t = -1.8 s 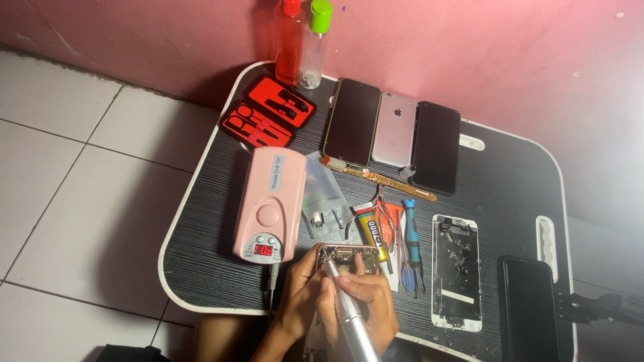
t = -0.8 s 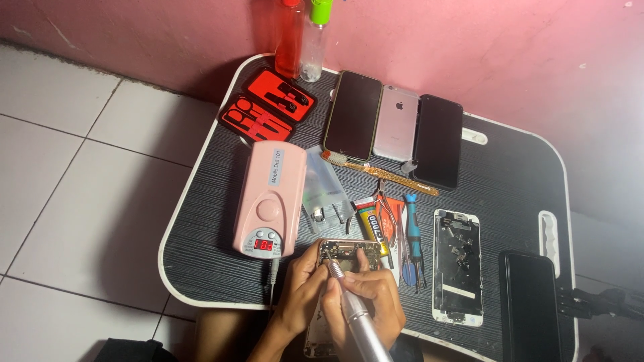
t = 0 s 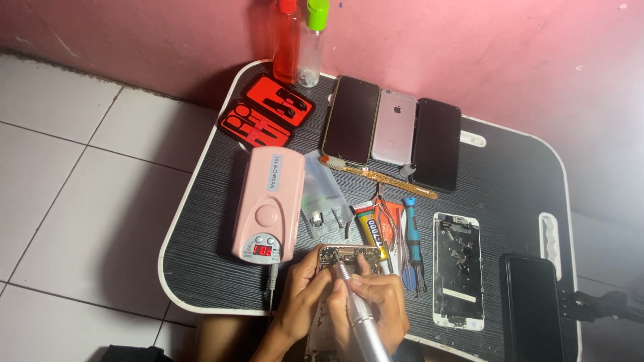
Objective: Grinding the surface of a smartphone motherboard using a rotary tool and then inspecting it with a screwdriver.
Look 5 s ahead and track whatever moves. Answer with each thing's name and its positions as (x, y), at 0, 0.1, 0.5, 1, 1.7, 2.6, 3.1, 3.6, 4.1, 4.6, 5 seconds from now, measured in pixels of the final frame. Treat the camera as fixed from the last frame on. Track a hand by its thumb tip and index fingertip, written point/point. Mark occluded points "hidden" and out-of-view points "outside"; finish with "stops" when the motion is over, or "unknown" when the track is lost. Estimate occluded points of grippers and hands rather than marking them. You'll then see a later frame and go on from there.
silver rotary tool handpiece: (361, 315) (363, 314) (356, 308) (357, 311) (355, 315) (389, 314) (386, 314) (383, 318) (413, 326) (406, 325) (409, 330)
right hand: (336, 282)/(349, 288) (341, 283)/(349, 290) (338, 281)/(345, 290) (332, 282)/(342, 288) (332, 280)/(341, 285) (371, 285)/(377, 295) (365, 285)/(371, 295) (362, 285)/(370, 295) (389, 292)/(399, 305) (382, 287)/(394, 299) (385, 290)/(396, 299)

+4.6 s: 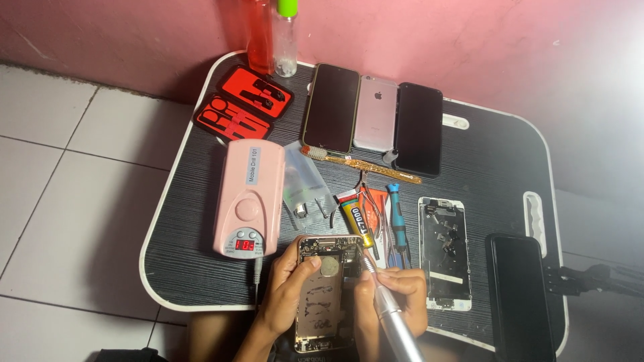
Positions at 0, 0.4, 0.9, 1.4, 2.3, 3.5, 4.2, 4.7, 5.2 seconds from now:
silver rotary tool handpiece: (390, 311) (393, 315) (379, 311) (381, 315) (390, 321) (363, 320) (359, 320) (359, 320) (383, 329)
left hand: (318, 256)/(332, 248) (320, 257)/(331, 247) (319, 259)/(324, 262) (318, 259)/(331, 250) (318, 259)/(329, 255) stops
right hand: (366, 275)/(378, 285) (368, 277)/(379, 286) (355, 271)/(365, 279) (356, 279)/(366, 286) (364, 285)/(372, 292) (336, 283)/(345, 288) (330, 281)/(341, 288) (330, 281)/(341, 288) (359, 292)/(370, 304)

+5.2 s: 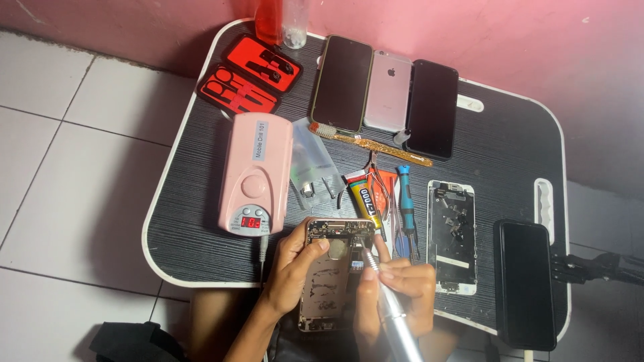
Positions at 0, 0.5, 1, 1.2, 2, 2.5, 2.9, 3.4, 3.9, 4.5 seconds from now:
opened smartphone chassis with motherboard: (334, 274) (334, 273) (335, 274) (335, 274) (335, 274) (331, 275) (346, 247) (339, 237) (336, 229) (331, 236)
silver rotary tool handpiece: (392, 309) (394, 301) (393, 299) (400, 302) (403, 306) (443, 306) (433, 299) (416, 297) (452, 307) (409, 305)
left hand: (326, 239)/(336, 239) (325, 240)/(334, 241) (326, 240)/(334, 241) (326, 239)/(328, 246) (326, 239)/(330, 244) (318, 234)/(327, 214) (329, 205)/(333, 176) (307, 210)/(362, 229) (304, 203)/(368, 203) (306, 211)/(336, 203)
right hand: (368, 272)/(379, 284) (374, 258)/(386, 269) (373, 258)/(383, 268) (381, 264)/(391, 277) (379, 266)/(388, 279) (445, 278)/(432, 248) (391, 262)/(411, 260) (374, 257)/(400, 260) (426, 265)/(414, 255) (375, 264)/(392, 273)

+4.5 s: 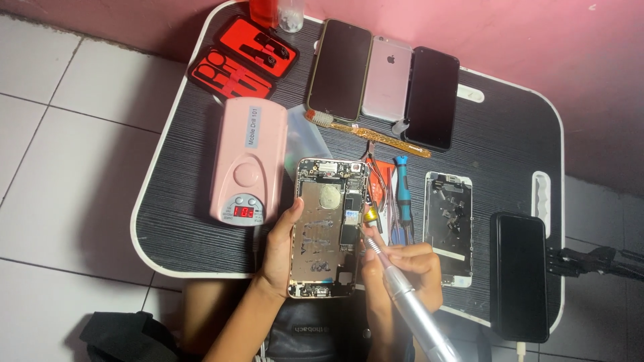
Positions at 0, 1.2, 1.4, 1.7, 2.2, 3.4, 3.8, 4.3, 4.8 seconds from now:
silver rotary tool handpiece: (406, 297) (412, 303) (410, 302) (410, 301) (416, 303) (418, 320) (378, 332) (359, 330) (362, 331)
left hand: (302, 201)/(332, 194) (298, 198)/(359, 208) (298, 199)/(359, 209) (299, 199)/(357, 209) (299, 196)/(358, 206) (297, 187)/(354, 187) (299, 187)/(357, 189) stops
right hand: (372, 255)/(389, 265) (370, 265)/(389, 280) (368, 265)/(385, 279) (366, 265)/(387, 279) (372, 267)/(390, 275) (363, 295)/(378, 300) (354, 319)/(369, 321) (328, 302)/(343, 309) (332, 303)/(350, 318)

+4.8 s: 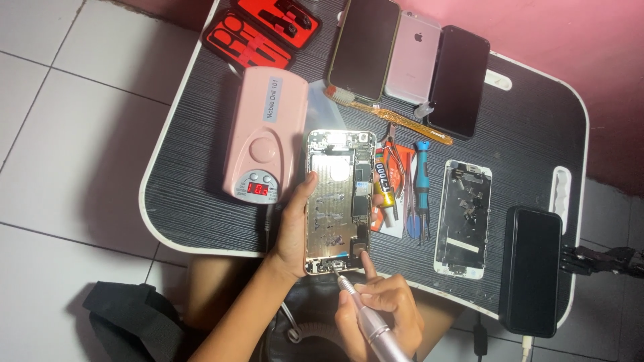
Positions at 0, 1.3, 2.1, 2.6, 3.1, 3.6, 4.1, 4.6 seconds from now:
opened smartphone chassis with motherboard: (339, 202) (339, 201) (252, 257) (190, 234) (194, 232) (217, 230) (315, 230) (354, 223)
silver rotary tool handpiece: (373, 324) (391, 318) (334, 205) (248, 167) (233, 177) (332, 168) (330, 150) (330, 150)
blue screwdriver: (423, 182) (423, 182) (423, 182) (423, 182) (423, 182) (423, 182) (423, 182) (459, 170)
left hand: (315, 173)/(377, 179) (314, 171)/(377, 176) (212, 232)/(286, 219) (136, 201)/(216, 178) (143, 202)/(223, 183) (161, 209)/(245, 186) (285, 192)/(350, 209) (333, 186)/(380, 191)
right hand: (343, 293)/(361, 309) (376, 298)/(388, 293) (314, 161)/(332, 160) (281, 162)/(283, 149) (275, 161)/(278, 155) (335, 153)/(317, 142) (421, 175)/(433, 161) (451, 178)/(462, 155)

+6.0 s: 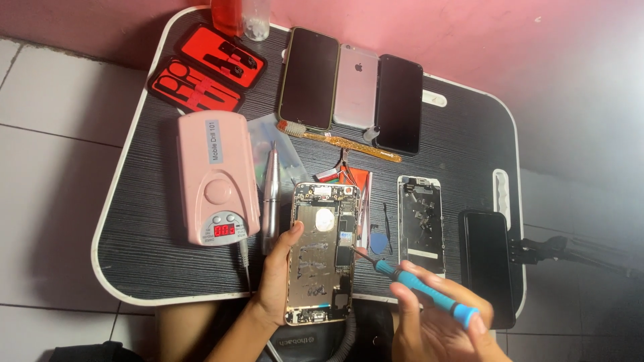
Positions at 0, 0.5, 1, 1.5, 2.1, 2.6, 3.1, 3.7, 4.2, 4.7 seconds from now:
blue screwdriver: (415, 285) (405, 281) (410, 279) (411, 271) (409, 290) stops
left hand: (300, 225)/(330, 228) (309, 230)/(345, 236) (305, 225)/(354, 240) (304, 227)/(339, 229) (304, 226)/(356, 243) (307, 230)/(356, 238) (309, 234)/(357, 247) (309, 231)/(355, 240) (305, 228)/(354, 242) (303, 226)/(350, 234)
right hand: (401, 284)/(478, 318) (362, 293)/(456, 317) (392, 274)/(469, 312) (411, 282)/(468, 293) (367, 306)/(464, 327) (398, 286)/(459, 316) (453, 320)/(388, 269) (383, 281)/(472, 324) (394, 290)/(465, 319) (401, 300)/(461, 307)

